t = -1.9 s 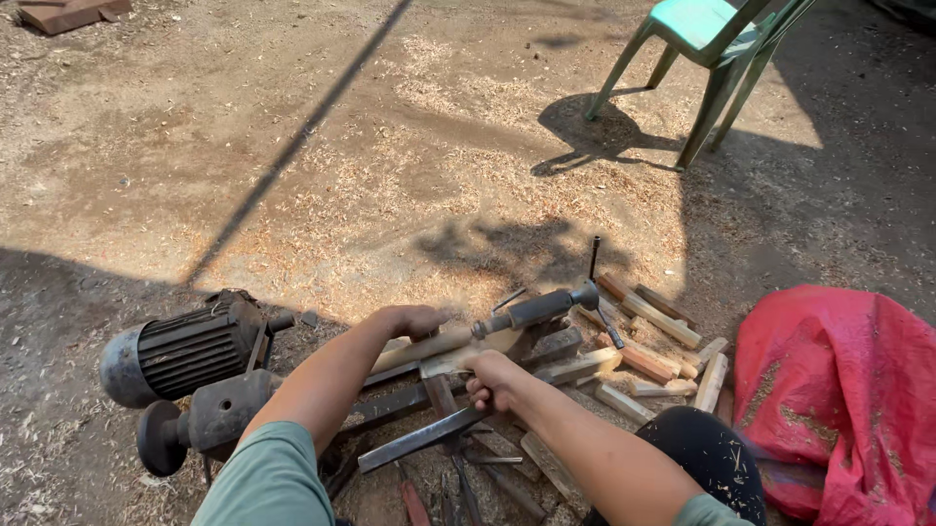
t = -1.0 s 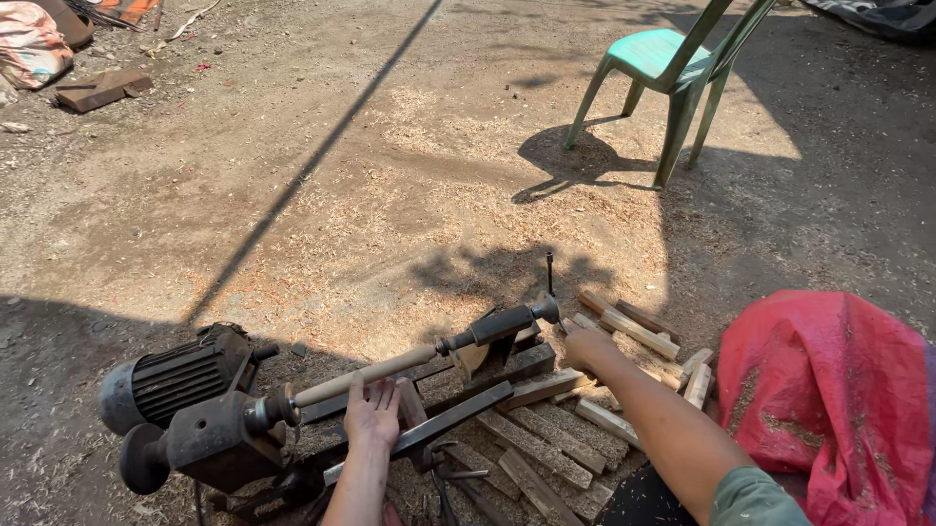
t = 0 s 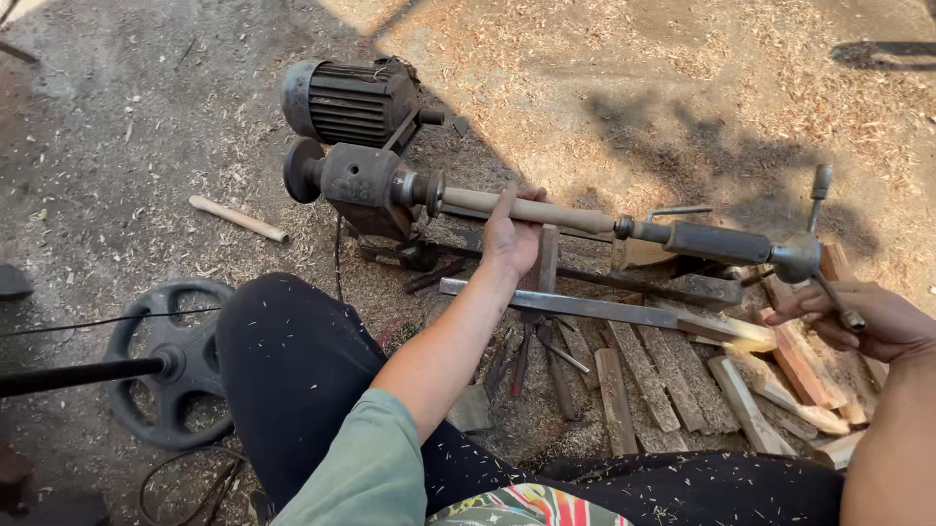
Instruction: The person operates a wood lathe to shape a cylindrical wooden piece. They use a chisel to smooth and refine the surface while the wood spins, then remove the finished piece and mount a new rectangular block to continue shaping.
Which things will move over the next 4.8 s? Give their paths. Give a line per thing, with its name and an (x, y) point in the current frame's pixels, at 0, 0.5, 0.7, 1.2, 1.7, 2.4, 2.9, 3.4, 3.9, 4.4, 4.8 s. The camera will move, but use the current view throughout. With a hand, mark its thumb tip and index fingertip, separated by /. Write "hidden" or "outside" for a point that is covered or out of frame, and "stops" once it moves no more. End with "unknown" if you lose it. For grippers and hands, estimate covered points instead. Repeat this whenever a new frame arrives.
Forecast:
round turned wooden handle: (526, 210) (522, 214) (522, 214) (521, 203) (521, 205) (532, 187) (528, 191) (515, 206) (520, 201) (518, 204) (525, 191)
three-spoked metal tailstock handwheel: (797, 257) (790, 258) (789, 262) (786, 245) (779, 246) (827, 225) (806, 233) (766, 252) (769, 244) (761, 248) (767, 242)
left hand: (508, 184)/(522, 190) (514, 191)/(525, 194) (517, 188)/(527, 191) (510, 181)/(520, 191) (510, 184)/(512, 195) (495, 165)/(509, 175) (508, 172)/(514, 183) (530, 183)/(534, 192) (547, 184)/(549, 192) (528, 205)/(537, 217) (515, 202)/(517, 192)
right hand: (844, 268)/(812, 273) (821, 255)/(792, 254) (797, 273)/(775, 276) (838, 255)/(816, 240) (831, 221)/(801, 218) (780, 280)/(768, 295) (804, 264)/(775, 270) (787, 263)/(764, 261) (787, 240)/(768, 230) (826, 236)/(808, 220) (765, 259)/(749, 257)

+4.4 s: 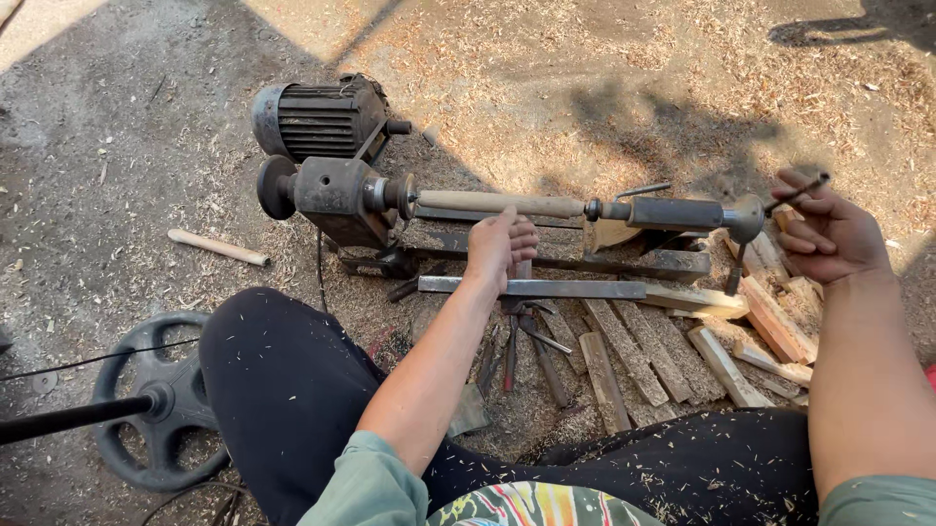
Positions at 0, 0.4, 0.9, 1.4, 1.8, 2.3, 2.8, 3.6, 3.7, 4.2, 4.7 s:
round turned wooden handle: (500, 203) (505, 190) (510, 192) (442, 201) (208, 284) (262, 273) (267, 264) (293, 258) stops
round wooden handle with metal ferrule: (218, 247) (218, 247) (218, 247) (218, 247) (218, 247) (218, 247) (272, 247) (319, 263) stops
pale rectangular wooden block: hidden hidden hidden hidden hidden hidden (763, 347) (668, 352) (704, 337) (569, 178) (517, 205)
three-spoked metal tailstock handwheel: (744, 219) (750, 213) (753, 203) (753, 203) (753, 203) (753, 203) (753, 203) (753, 203) (753, 203) (753, 203) (762, 201)
left hand: (510, 203)/(521, 215) (496, 202)/(498, 191) (494, 207)/(495, 201) (411, 218)/(413, 203) (232, 279)/(238, 294) (281, 261)/(276, 277) (293, 265)/(278, 269) (399, 177)/(383, 136) (500, 232)/(493, 229) (515, 184)/(527, 176) (486, 186)/(489, 186)
right hand: (807, 202)/(787, 188) (750, 232)/(735, 231) (770, 262)/(751, 264) (773, 258)/(760, 261) (679, 267)/(676, 271) (619, 287)/(622, 293) (727, 366)/(729, 364) (666, 320)/(677, 311) (712, 308)/(732, 270) (718, 200)/(734, 177) (783, 205)/(764, 207)

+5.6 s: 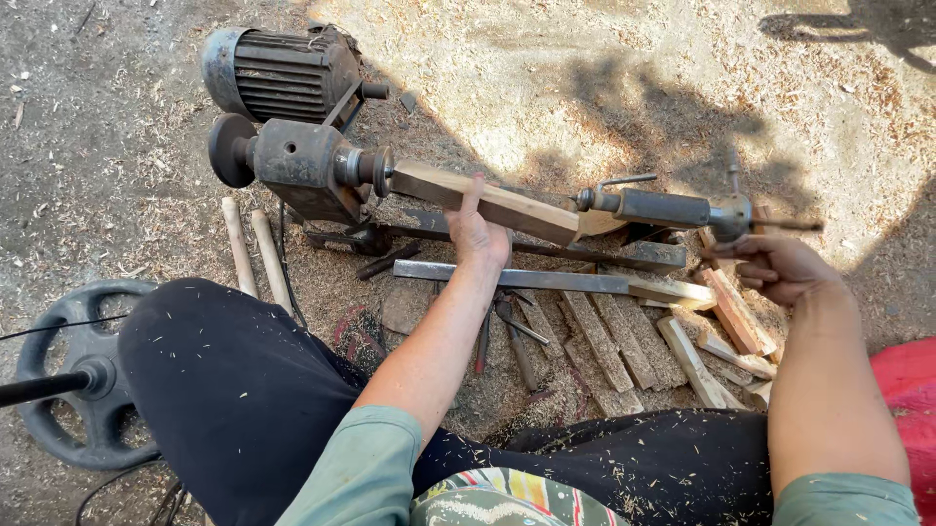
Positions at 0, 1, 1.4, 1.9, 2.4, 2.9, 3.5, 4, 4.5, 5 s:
pale rectangular wooden block: (484, 202) (488, 194) (484, 193) (488, 197) (494, 183) (485, 190) (477, 189) (489, 200) (489, 188) (489, 202)
three-spoked metal tailstock handwheel: (730, 218) (745, 220) (743, 218) (730, 224) (737, 213) (715, 227) (719, 211) (729, 232) (733, 227) (730, 238)
right hand: (747, 237)/(732, 238) (746, 249)/(732, 257) (741, 248)/(728, 253) (726, 251)/(709, 255) (774, 207)/(755, 195) (746, 231)/(734, 233) (745, 215)/(731, 209) (753, 233)/(733, 220) (746, 250)/(733, 244) (741, 247)/(729, 247)

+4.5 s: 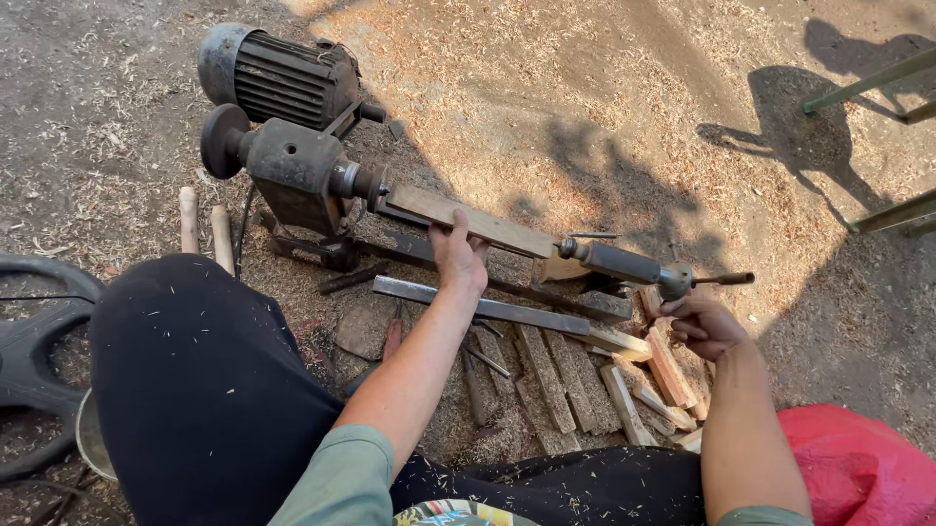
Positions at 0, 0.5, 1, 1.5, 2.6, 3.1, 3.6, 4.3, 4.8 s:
pale rectangular wooden block: (469, 222) (471, 235) (467, 231) (466, 218) (481, 217) (475, 220) (480, 219) (485, 220) (487, 214)
three-spoked metal tailstock handwheel: (676, 282) (674, 291) (674, 282) (671, 267) (688, 269) (683, 274) (682, 271) (698, 264) (690, 266)
left hand: (457, 216)/(443, 214) (454, 217)/(441, 214) (450, 220)/(438, 216) (445, 210)/(437, 207) (457, 210)/(451, 205) (452, 210)/(445, 206) (457, 209)/(450, 205) (457, 211)/(450, 207) (474, 205)/(470, 204)
right hand: (685, 303)/(675, 297) (681, 300)/(671, 299) (679, 306)/(668, 297) (667, 259)/(653, 260) (715, 256)/(710, 271) (728, 253)/(692, 257) (727, 257)/(690, 264) (719, 249)/(684, 257) (700, 249)/(668, 252)

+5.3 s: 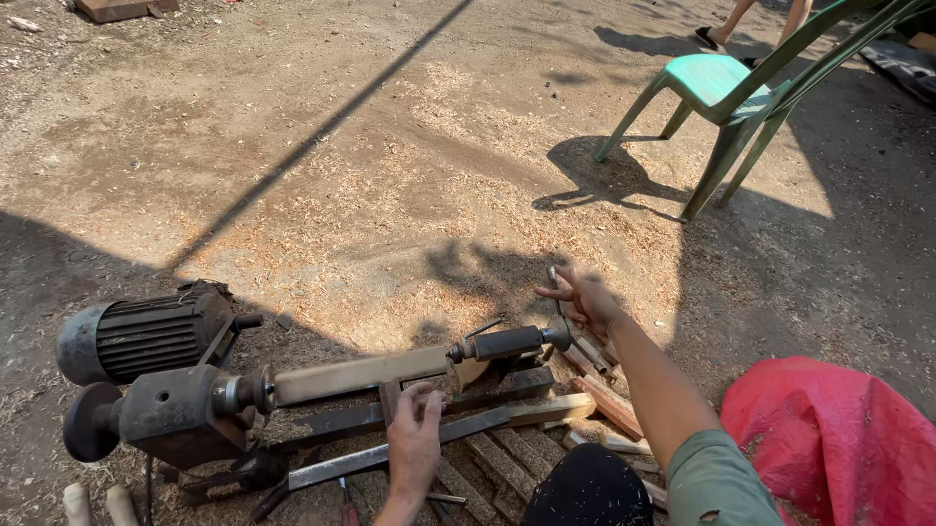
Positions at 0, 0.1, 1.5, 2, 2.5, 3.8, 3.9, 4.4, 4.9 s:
three-spoked metal tailstock handwheel: (557, 335) (556, 333) (558, 339) (558, 339) (558, 339) (558, 339) (558, 339) (561, 341) (571, 350)
metal bar tool rest: (383, 453) (388, 453) (412, 473) (400, 469) (410, 463) (423, 466) (417, 468) (418, 458) (423, 465)
short brown wooden block: hidden hidden (586, 327) (515, 326) (580, 328) hidden hidden hidden hidden
left hand: (427, 397)/(426, 392) (448, 408)/(441, 398) (466, 429)/(455, 424) (458, 426)/(448, 425) (466, 426)/(454, 422) (469, 431)/(457, 433) (464, 435)/(451, 436) (466, 427)/(452, 423) (473, 439)/(458, 430)
right hand: (578, 267)/(556, 267) (561, 278)/(541, 278) (591, 317)/(596, 318) (513, 310)/(515, 329) (591, 319)/(595, 313) (510, 287)/(525, 303) (495, 286)/(508, 308) (564, 338)/(551, 365) (535, 315)/(544, 337)

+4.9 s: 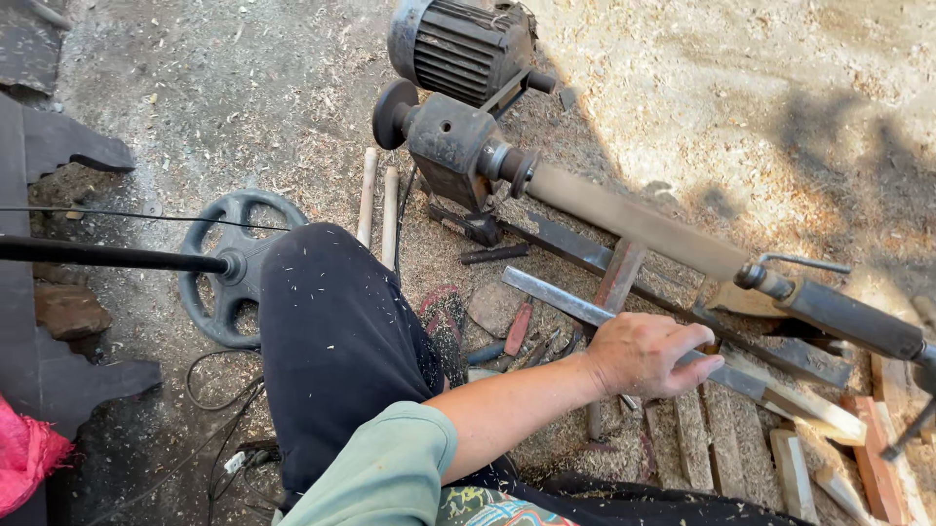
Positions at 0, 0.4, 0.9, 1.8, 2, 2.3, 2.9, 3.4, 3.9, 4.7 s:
three-spoked metal tailstock handwheel: (927, 365) (927, 365) outside outside outside outside stops
metal bar tool rest: (629, 327) (621, 325) (637, 302) (652, 309) (642, 297) (653, 316) (652, 322) (633, 324) (622, 303) (657, 261)
short brown wooden block: hidden hidden outside outside outside outside (877, 280) outside outside outside
thin metal tool rest clamp lever: hidden hidden hidden hidden hidden hidden hidden (644, 397) (604, 351) (626, 323)
left hand: (716, 364)/(704, 341) (704, 362)/(690, 341) (739, 337)/(721, 314) (731, 342)/(719, 318) (735, 338)/(721, 314) (745, 345)/(730, 321) (730, 352)/(716, 332) (709, 374)/(691, 360) (611, 317)/(602, 306) (633, 277)/(616, 268)
right hand: (919, 286)/(893, 317) (920, 256)/(863, 273) outside (931, 293)/(897, 321) outside/(914, 379) outside (913, 275)/(889, 309) outside (604, 357)/(621, 357) (618, 320)/(636, 327)

